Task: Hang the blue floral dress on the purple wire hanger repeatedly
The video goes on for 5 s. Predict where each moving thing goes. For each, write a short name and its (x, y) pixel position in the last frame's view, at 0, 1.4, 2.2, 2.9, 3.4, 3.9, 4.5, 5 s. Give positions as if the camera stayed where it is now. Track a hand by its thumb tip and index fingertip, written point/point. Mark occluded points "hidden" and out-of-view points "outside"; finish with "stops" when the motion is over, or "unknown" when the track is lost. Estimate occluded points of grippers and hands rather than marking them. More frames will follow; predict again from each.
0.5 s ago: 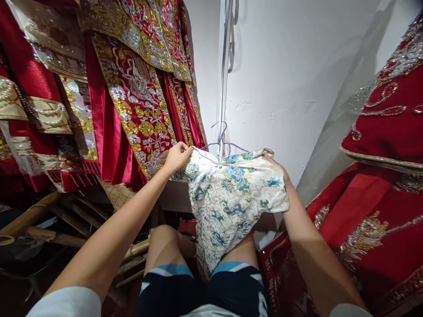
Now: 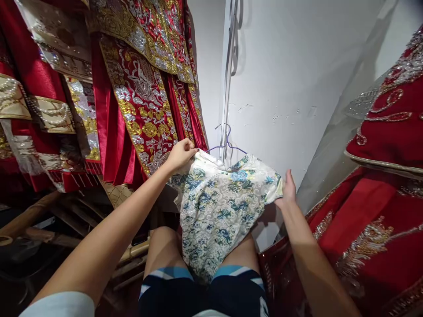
blue floral dress: (221, 204) hidden (207, 203) (210, 196) (213, 201) (213, 200) (214, 207) (218, 192)
right hand: (281, 164)/(265, 170) (227, 213)/(215, 212) (216, 216)/(219, 225) (211, 220)/(210, 229) (215, 198)/(215, 205) (224, 160)/(222, 164) (221, 175)/(220, 181) (218, 198)/(218, 206)

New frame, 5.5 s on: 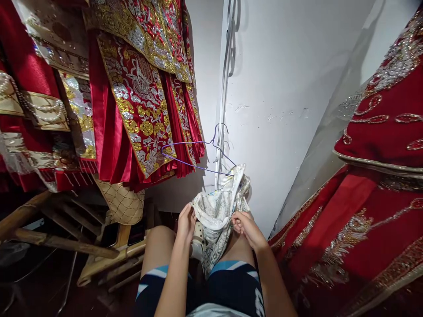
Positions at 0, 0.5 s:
blue floral dress: (219, 214) (218, 243)
left hand: (194, 205)/(194, 209) (236, 223)/(242, 218)
right hand: (233, 214)/(236, 223) (238, 203)/(217, 213)

